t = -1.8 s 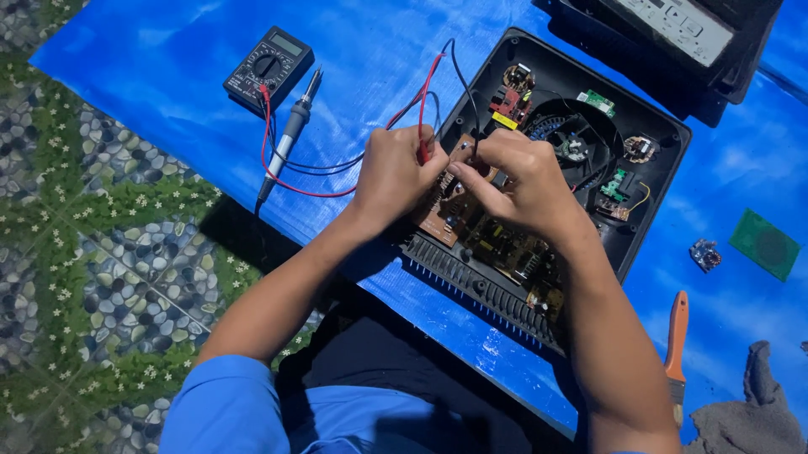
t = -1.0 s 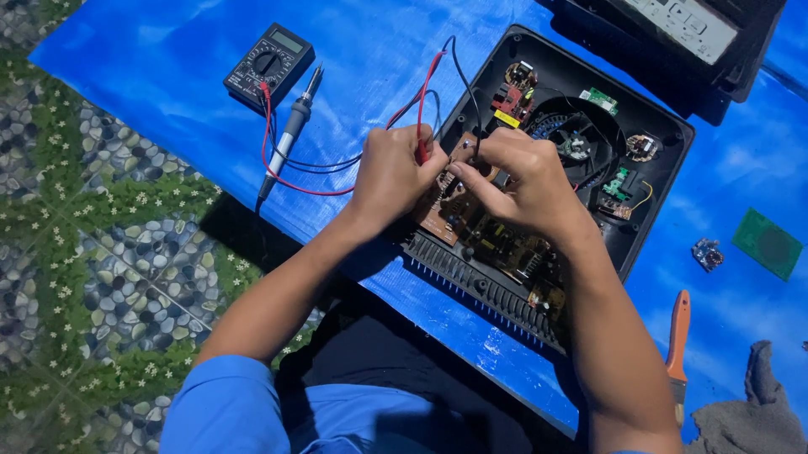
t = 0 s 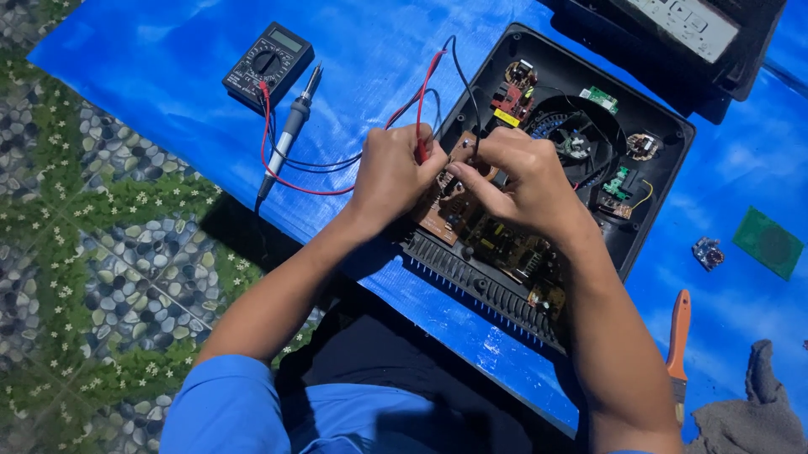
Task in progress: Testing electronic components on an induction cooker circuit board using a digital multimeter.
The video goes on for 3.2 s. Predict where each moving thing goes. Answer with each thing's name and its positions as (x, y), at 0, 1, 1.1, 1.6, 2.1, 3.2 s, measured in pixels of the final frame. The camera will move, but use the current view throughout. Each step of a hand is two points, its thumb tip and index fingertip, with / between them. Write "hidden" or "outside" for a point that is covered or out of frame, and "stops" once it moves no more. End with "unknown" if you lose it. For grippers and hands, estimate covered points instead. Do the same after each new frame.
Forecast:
black multimeter probe: (476, 149) (474, 149) (474, 149) (474, 152) (474, 152) (469, 164)
right hand: (460, 166)/(463, 167) (459, 168)/(460, 168) (459, 168)/(458, 167) (458, 172)/(458, 173) (458, 173)/(457, 171) (454, 182)/(455, 178)

